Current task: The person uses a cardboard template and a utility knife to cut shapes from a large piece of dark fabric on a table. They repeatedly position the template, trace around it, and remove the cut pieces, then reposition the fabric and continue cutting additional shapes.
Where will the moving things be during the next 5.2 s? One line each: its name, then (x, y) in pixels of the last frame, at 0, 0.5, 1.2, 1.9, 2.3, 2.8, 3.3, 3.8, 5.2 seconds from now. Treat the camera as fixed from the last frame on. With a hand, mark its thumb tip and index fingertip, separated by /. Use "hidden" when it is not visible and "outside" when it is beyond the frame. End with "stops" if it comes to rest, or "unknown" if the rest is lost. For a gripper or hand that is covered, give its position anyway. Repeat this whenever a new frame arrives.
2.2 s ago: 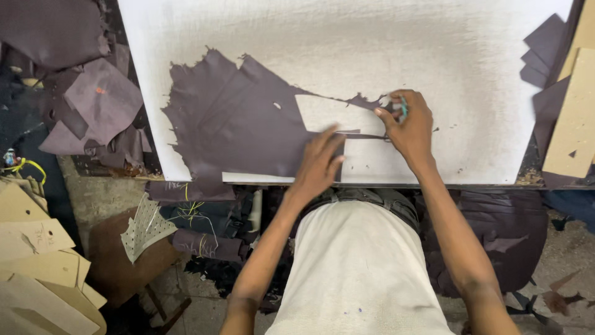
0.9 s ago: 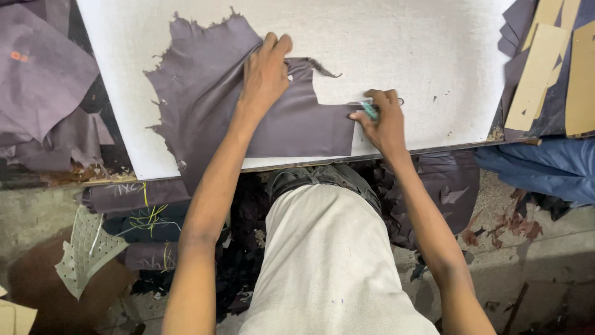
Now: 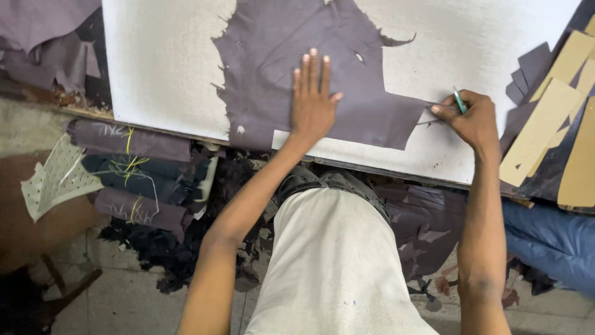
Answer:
large dark purple leather hide: (297, 70) (282, 62) (296, 64) (250, 51) (269, 50) (308, 56) (276, 58) stops
teal utility knife: (459, 101) (470, 88) (418, 123) (386, 97) (394, 138) (450, 174) (436, 101) (454, 110) (567, 154)
left hand: (343, 92)/(325, 58) (222, 38)/(207, 8) (354, 94)/(350, 57) (301, 75)/(298, 69) (334, 92)/(330, 88) (420, 119)/(421, 80) (447, 119)/(430, 81) (443, 116)/(429, 74) (412, 95)/(399, 63)
right hand: (435, 105)/(446, 107) (463, 98)/(464, 94) (404, 121)/(409, 127) (380, 93)/(377, 85) (386, 139)/(386, 124) (441, 160)/(445, 154) (430, 113)/(446, 95) (441, 127)/(449, 115) (552, 156)/(570, 151)

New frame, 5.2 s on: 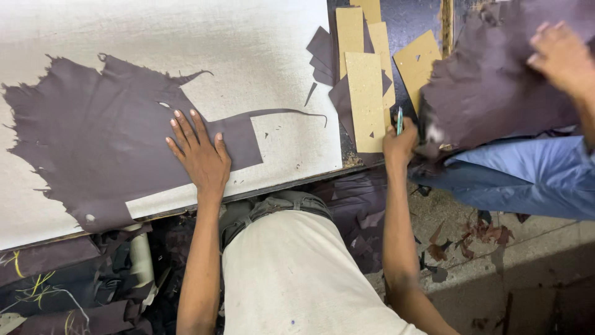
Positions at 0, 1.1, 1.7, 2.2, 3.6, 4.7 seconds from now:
teal utility knife: (400, 121) hidden (204, 153) (238, 172) (41, 197) (229, 144)
long cardboard template marked 3XL: hidden hidden (156, 180) (139, 183) (121, 181) (136, 184)
left hand: (218, 132)/(191, 111) (75, 227)/(50, 211) (69, 231)/(49, 215) (73, 223)/(57, 208) (124, 231)/(106, 203) (123, 213)/(103, 190)
right hand: (391, 127)/(401, 118) (371, 106)/(373, 110) (195, 157)/(199, 147) (223, 177)/(224, 165) (58, 200)/(33, 190) (245, 155)/(234, 145)

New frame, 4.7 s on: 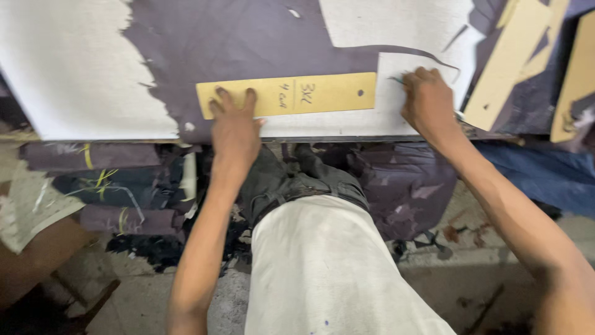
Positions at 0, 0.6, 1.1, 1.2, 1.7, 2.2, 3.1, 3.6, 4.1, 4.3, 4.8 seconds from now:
teal utility knife: (402, 81) (212, 90) (210, 108) (215, 110) (340, 117) (479, 125) (416, 91) (397, 159) (394, 175) (378, 147) (184, 42)
long cardboard template marked 3XL: (286, 95) (318, 73) (314, 69) (315, 68) (318, 77) (284, 89) (309, 138) (311, 167) (302, 167) (286, 125) outside
long rectangular leather strip: hidden hidden hidden hidden hidden hidden (314, 113) (321, 153) (307, 158) (266, 114) outside
left hand: (264, 122)/(250, 90) (270, 70)/(255, 58) (263, 64)/(253, 55) (261, 62)/(253, 53) (259, 65)/(247, 55) (250, 88)/(240, 71) (272, 157)/(276, 145) (270, 170)/(281, 154) (251, 169)/(257, 166) (184, 154)/(168, 147) (177, 122)/(168, 129)
right hand: (415, 99)/(408, 84) (210, 89)/(211, 74) (210, 103)/(210, 92) (216, 113)/(214, 103) (242, 120)/(220, 96) (425, 125)/(410, 108) (398, 96)/(402, 100) (389, 162)/(388, 153) (388, 150)/(380, 158) (375, 116)/(370, 125) (189, 46)/(186, 29)

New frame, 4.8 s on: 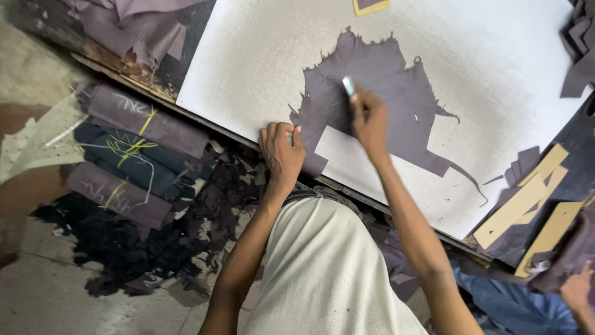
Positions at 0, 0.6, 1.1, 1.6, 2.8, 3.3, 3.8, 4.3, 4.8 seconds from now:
large dark purple leather hide: (372, 88) (372, 88) (372, 88) (372, 88) (374, 119) (378, 120) (387, 125) (375, 115) (375, 115)
teal utility knife: (351, 89) (312, 131) (344, 146) (429, 200) (453, 195) (449, 198) (458, 209) (473, 248) (483, 257)
tapered cardboard template with triangular hole: (510, 211) (510, 211) (510, 211) (510, 211) (510, 211) (510, 211) (510, 211) (510, 211) (506, 229)
small ragged leather scrap: (311, 160) (311, 160) (323, 152) (391, 184) hidden hidden hidden hidden hidden
left hand: (301, 130)/(293, 131) (300, 132)/(293, 133) (307, 137)/(306, 136) (360, 148)/(366, 143) (325, 119)/(318, 124) (324, 122)/(323, 110) (355, 134)/(358, 104) (349, 144)/(360, 124) (344, 150)/(347, 138)
right hand: (356, 94)/(354, 84) (329, 150)/(319, 123) (333, 149)/(343, 135) (406, 183)/(412, 183) (443, 190)/(444, 199) (436, 196)/(441, 204) (440, 198)/(449, 211) (467, 238)/(470, 241) (468, 247)/(490, 257)

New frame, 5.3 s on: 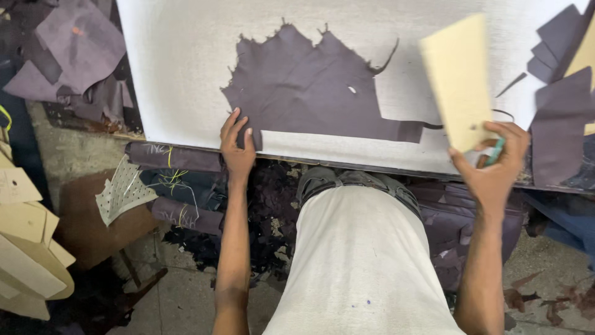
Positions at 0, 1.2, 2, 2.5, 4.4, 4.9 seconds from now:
teal utility knife: (496, 151) (365, 141) (360, 113) (279, 81) (265, 103) (244, 125)
tapered cardboard template with triangular hole: (459, 84) (306, 109) (311, 104) (309, 105) hidden hidden
left hand: (249, 129)/(246, 118) (252, 123)/(254, 115) (259, 123)/(253, 105) (308, 150)/(304, 120) unknown
right hand: (452, 151)/(482, 129) (346, 131)/(357, 126) (353, 119)/(359, 105) (274, 95)/(260, 71) (263, 100)/(270, 89) (244, 129)/(250, 117)

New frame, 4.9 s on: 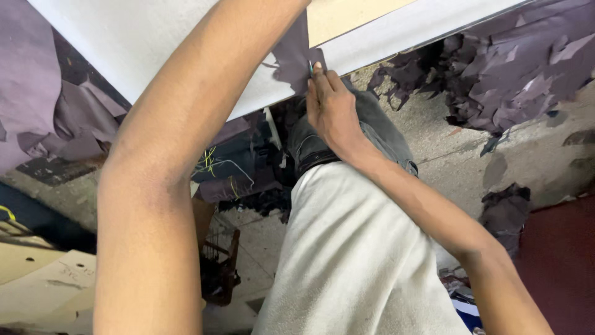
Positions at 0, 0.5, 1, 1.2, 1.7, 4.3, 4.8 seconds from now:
teal utility knife: (311, 71) (382, 37) outside outside outside hidden outside
tapered cardboard template with triangular hole: hidden outside outside outside outside (232, 64) (221, 80)
right hand: (312, 76)/(313, 54) (332, 64)/(310, 40) (502, 3)/outside outside outside unknown

